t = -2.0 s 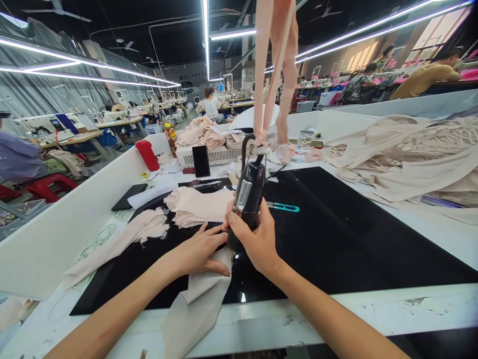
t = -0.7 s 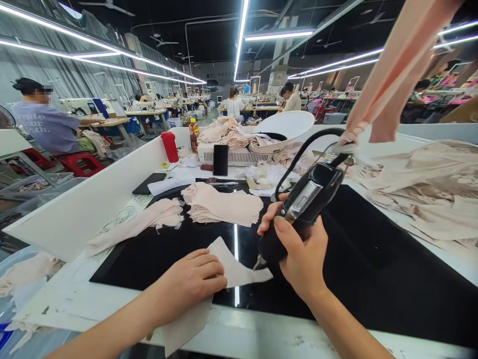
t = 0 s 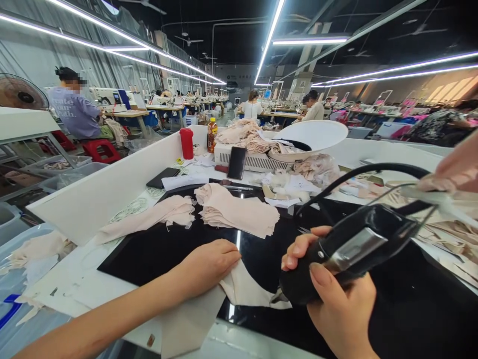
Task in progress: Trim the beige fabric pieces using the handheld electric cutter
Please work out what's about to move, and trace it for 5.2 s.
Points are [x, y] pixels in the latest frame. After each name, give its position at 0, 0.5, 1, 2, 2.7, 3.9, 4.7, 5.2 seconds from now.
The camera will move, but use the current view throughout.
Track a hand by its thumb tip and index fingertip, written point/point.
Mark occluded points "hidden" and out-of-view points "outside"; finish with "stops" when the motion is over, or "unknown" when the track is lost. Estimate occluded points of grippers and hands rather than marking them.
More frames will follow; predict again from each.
black handheld electric cutter: [351, 249] [326, 219] [282, 196] [291, 204] [307, 211] [323, 221] [370, 236] [405, 260]
beige fabric piece: [217, 297] [224, 290] [226, 289] [225, 290] [223, 289] [221, 290] [221, 283] [218, 278]
left hand: [237, 262]/[242, 262] [238, 268]/[242, 266] [238, 269]/[243, 267] [238, 272]/[243, 270] [245, 287]/[249, 280] [248, 297]/[252, 292] [249, 295]/[258, 292] [259, 305]/[266, 299]
right hand: [309, 256]/[314, 236] [296, 225]/[307, 212] [262, 203]/[276, 194] [265, 212]/[278, 202] [275, 218]/[288, 206] [281, 227]/[296, 215] [309, 237]/[323, 224] [321, 260]/[343, 240]

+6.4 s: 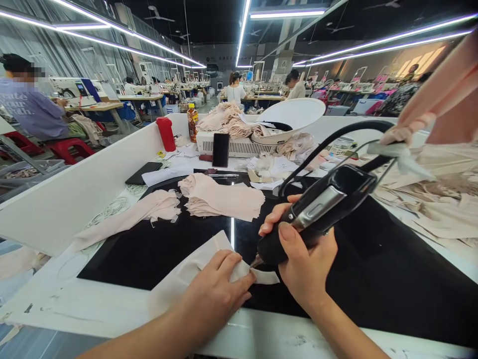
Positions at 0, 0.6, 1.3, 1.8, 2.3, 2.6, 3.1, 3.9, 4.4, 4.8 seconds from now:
black handheld electric cutter: [317, 209] [287, 203] hidden hidden hidden hidden hidden hidden hidden hidden
beige fabric piece: [203, 267] [202, 267] [213, 263] [226, 207] [214, 196] [222, 197] stops
beige fabric piece: hidden hidden [123, 219] [123, 219] [123, 219] [138, 215] [133, 217] [103, 320] [136, 305] [122, 330]
left hand: [249, 291]/[255, 275] [250, 292]/[257, 275] [243, 251]/[240, 254] [211, 168]/[215, 163] [183, 182]/[181, 177] [163, 202]/[160, 196] [159, 200]/[158, 195] [198, 235]/[196, 235] [193, 221]/[191, 235] [192, 222]/[186, 240]
right hand: [273, 220]/[290, 202] [261, 214]/[276, 200] unknown

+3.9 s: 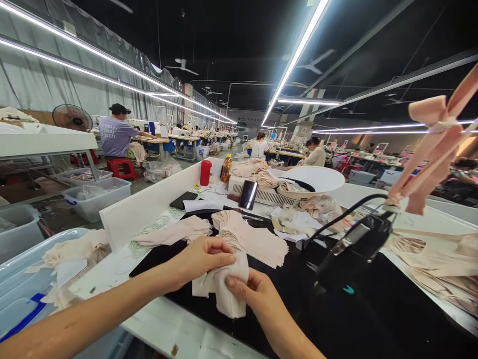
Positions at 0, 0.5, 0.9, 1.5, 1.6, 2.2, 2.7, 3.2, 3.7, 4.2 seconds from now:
black handheld electric cutter: [355, 246] [355, 246] [355, 246] [355, 246] [355, 246] [355, 246] [355, 246] [337, 248] [329, 267] [326, 266]
beige fabric piece: [224, 279] [230, 282] [234, 288] [241, 289] [240, 287] [239, 292] [234, 294] [234, 290] stops
left hand: [242, 260]/[233, 262] [238, 247]/[229, 261] [236, 248]/[227, 263] [261, 324]/[254, 314] [259, 334]/[258, 320] [252, 352]/[260, 344] [263, 358]/[259, 358] [270, 340]/[268, 350] [268, 336]/[268, 345] [269, 330]/[268, 335]
right hand: [227, 275]/[219, 272] [219, 300]/[226, 306] [218, 334]/[231, 333] [274, 275]/[255, 262] [281, 278]/[259, 259] [287, 288]/[264, 272] [322, 260]/[389, 237] [311, 248]/[335, 246] [310, 283]/[323, 271] [307, 286]/[323, 271]

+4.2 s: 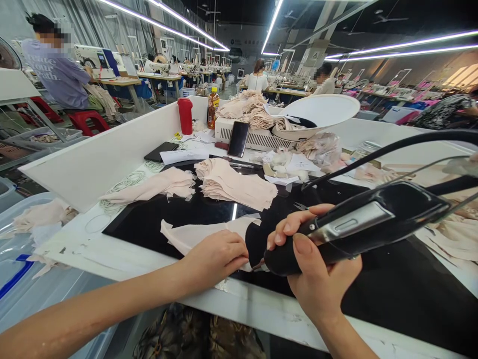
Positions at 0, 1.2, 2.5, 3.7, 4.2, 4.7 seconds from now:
black handheld electric cutter: [357, 224] [352, 222] [348, 220] [371, 192] [354, 191] [356, 189]
beige fabric piece: [211, 236] [210, 236] [210, 236] [203, 250] [198, 251] [197, 250]
left hand: [248, 261]/[248, 264] [246, 262]/[247, 268] [245, 269]/[251, 271] [236, 271]/[244, 269] [258, 242]/[252, 245] [254, 239]/[253, 243]
right hand: [291, 231]/[313, 212] [291, 229]/[312, 212] [291, 221]/[312, 208] [303, 192]/[330, 191] [291, 196]/[317, 192] [293, 199]/[319, 193]

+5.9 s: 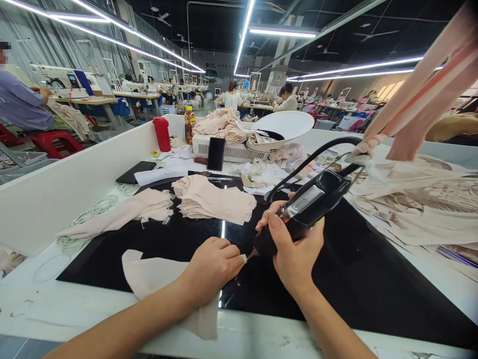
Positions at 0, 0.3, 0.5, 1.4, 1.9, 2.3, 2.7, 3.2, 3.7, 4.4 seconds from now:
black handheld electric cutter: [302, 206] [306, 202] [299, 203] [302, 208] [300, 206] [308, 209] [310, 209] [303, 206] [293, 207] [300, 206]
left hand: [244, 260]/[236, 267] [244, 259]/[235, 268] [244, 259]/[235, 267] [243, 260]/[238, 267] [242, 264]/[241, 268] [237, 271]/[237, 276] [230, 271]/[233, 275] [230, 271]/[236, 271] [234, 269]/[236, 269] [229, 270]/[236, 270]
right hand: [266, 213]/[289, 204] [270, 206]/[291, 201] [266, 206]/[285, 202] [268, 212]/[286, 205] [264, 209]/[281, 206] [270, 212]/[290, 208] [272, 213]/[293, 206] [267, 209]/[286, 204] [257, 212]/[276, 206] [269, 209]/[287, 205]

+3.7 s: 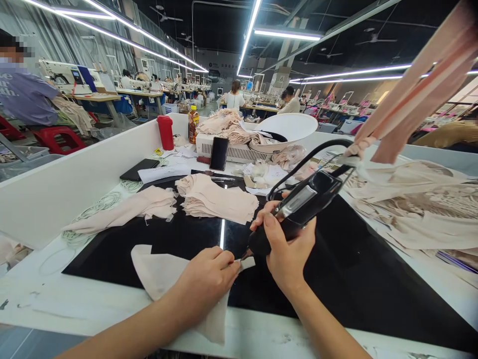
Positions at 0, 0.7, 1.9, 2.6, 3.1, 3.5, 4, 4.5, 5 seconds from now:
black handheld electric cutter: [297, 207] [304, 206] [314, 215] [332, 234] [340, 245] [342, 247] [342, 252] [312, 227] [297, 220]
beige fabric piece: [184, 279] [183, 279] [183, 279] [187, 270] [187, 266] [186, 267] [188, 266] stops
left hand: [236, 267]/[238, 268] [231, 269]/[238, 268] [228, 275]/[238, 270] [201, 279]/[221, 275] [215, 278]/[219, 279] [234, 309]/[234, 275] [239, 324]/[237, 279] [239, 328]/[239, 279] [239, 328]/[240, 280]
right hand: [262, 211]/[280, 205] [273, 209]/[291, 205] [276, 219]/[293, 217] [281, 233]/[309, 229] [281, 243]/[313, 238] [282, 244]/[317, 241] [283, 247]/[314, 241] [267, 229]/[291, 221] [258, 223]/[279, 217]

